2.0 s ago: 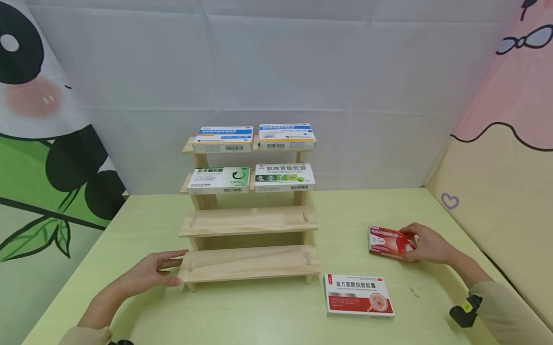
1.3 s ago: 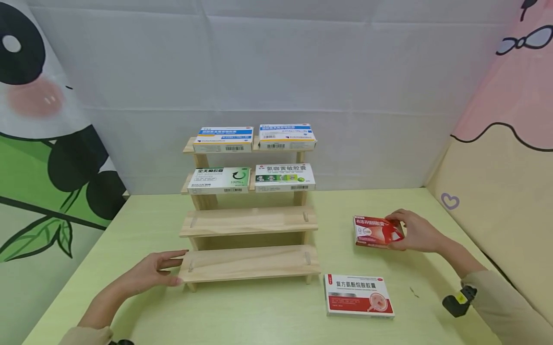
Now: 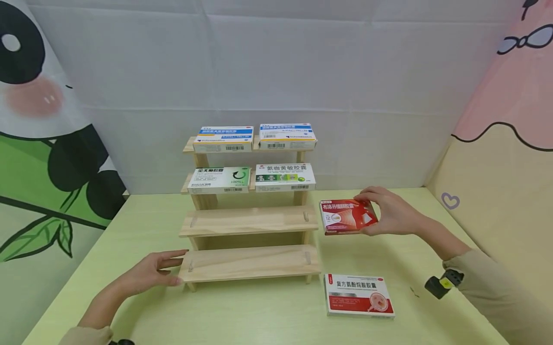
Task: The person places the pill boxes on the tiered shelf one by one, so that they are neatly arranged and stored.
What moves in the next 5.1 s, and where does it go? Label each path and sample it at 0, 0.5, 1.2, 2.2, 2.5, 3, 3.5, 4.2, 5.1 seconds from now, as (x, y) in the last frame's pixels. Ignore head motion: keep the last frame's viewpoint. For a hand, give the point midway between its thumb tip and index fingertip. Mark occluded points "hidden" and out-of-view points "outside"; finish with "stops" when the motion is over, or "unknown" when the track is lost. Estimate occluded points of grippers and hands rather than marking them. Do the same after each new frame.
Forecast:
red pill box: (348, 217) (333, 219) (299, 223) (254, 229) (248, 228) (233, 223) (224, 223) (218, 223) (216, 223)
right hand: (348, 215) (332, 218) (299, 223) (256, 228) (250, 226) (236, 222) (228, 222) (221, 221) (220, 220)

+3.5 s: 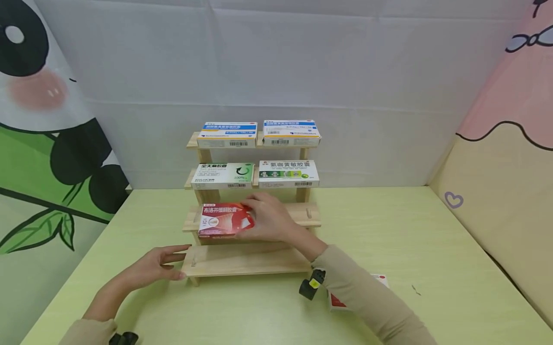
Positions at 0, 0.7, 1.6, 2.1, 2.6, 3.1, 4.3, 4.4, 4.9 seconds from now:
right hand: (231, 218) (224, 218) (223, 216) (225, 215) (235, 217) (258, 220) (325, 233) (331, 236) (352, 263)

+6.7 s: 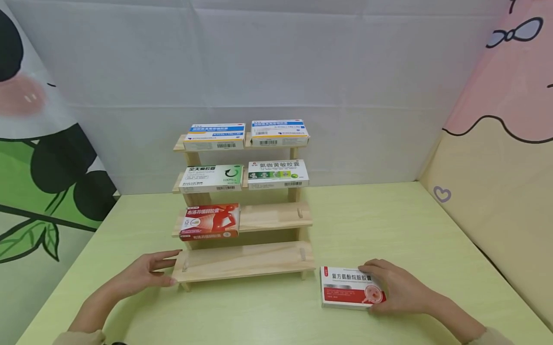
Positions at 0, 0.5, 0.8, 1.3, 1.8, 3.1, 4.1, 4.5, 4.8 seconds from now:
white and red pill box: (354, 287) (352, 285) (351, 285) (352, 279) (342, 253) (299, 222) (279, 220) stops
right hand: (354, 287) (352, 284) (352, 283) (356, 276) (346, 252) (304, 221) (284, 218) stops

